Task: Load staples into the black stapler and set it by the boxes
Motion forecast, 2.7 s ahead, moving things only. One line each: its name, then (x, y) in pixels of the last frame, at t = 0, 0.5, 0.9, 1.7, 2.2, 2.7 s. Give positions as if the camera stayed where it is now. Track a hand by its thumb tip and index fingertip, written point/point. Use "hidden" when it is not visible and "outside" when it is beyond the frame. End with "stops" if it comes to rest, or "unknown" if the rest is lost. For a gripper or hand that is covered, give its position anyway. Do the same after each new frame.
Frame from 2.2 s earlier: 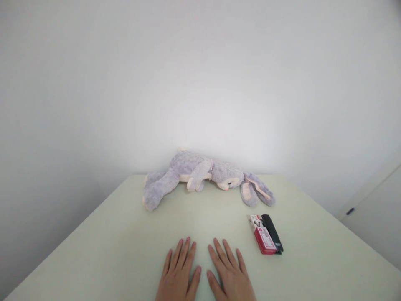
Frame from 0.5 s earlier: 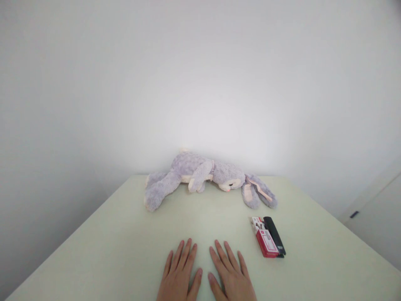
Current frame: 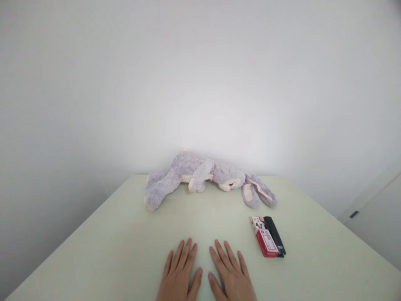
black stapler: (275, 237) (275, 237) (275, 237) (257, 238) (203, 259) (205, 258)
small white box with a black picture: (258, 223) (258, 223) (258, 223) (246, 225) (194, 244) (195, 238)
red and white staple box: (268, 242) (268, 242) (268, 242) (251, 244) (193, 268) (189, 270)
left hand: (197, 270)/(199, 247) (196, 270)/(198, 246) (197, 264)/(197, 244) (249, 231)/(242, 223) (192, 253)/(185, 243) (191, 276)/(190, 252)
right hand: (213, 275)/(210, 248) (212, 274)/(210, 248) (213, 274)/(210, 248) (257, 237)/(253, 225) (208, 257)/(210, 236) (208, 255)/(214, 234)

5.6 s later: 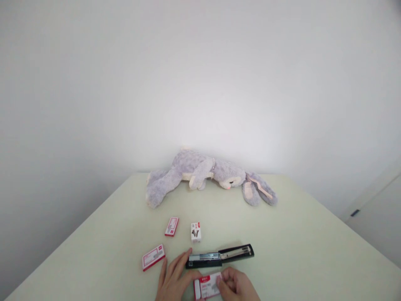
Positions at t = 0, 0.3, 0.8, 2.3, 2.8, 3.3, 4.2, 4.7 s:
black stapler: (212, 259) (212, 258) (210, 256) (212, 257) (203, 254) (215, 251) (220, 241) (204, 253)
red and white staple box: (172, 226) (172, 226) (172, 226) (172, 226) (172, 226) (172, 226) (178, 232) (184, 234)
red and white staple box: (153, 257) (153, 257) (153, 257) (153, 257) (153, 257) (153, 257) (171, 256) hidden
red and white staple box: (209, 286) (214, 283) (200, 285) (206, 282) (206, 282) (164, 274) (182, 256) (193, 255)
left hand: (198, 300)/(198, 278) (195, 297)/(195, 277) (191, 296)/(196, 272) (199, 282)/(197, 263) unknown

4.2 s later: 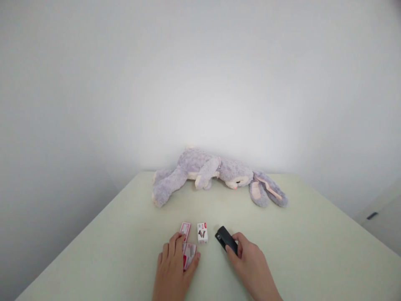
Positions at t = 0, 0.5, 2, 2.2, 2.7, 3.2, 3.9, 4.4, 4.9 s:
black stapler: (227, 242) (211, 253) (148, 251) stops
small white box with a black picture: (202, 232) (200, 232) (140, 240) stops
red and white staple box: (184, 232) (190, 233) (130, 242) stops
red and white staple box: (179, 255) hidden hidden (121, 266) stops
red and white staple box: (189, 256) (200, 255) (129, 269) (132, 265) stops
left hand: (194, 252)/(187, 236) (200, 255)/(200, 233) (138, 258)/(141, 240) (198, 259)/(199, 239) (209, 259)/(207, 236) unknown
right hand: (231, 247)/(231, 244) (210, 248)/(211, 253) (205, 254)/(203, 238) (227, 257)/(226, 235) stops

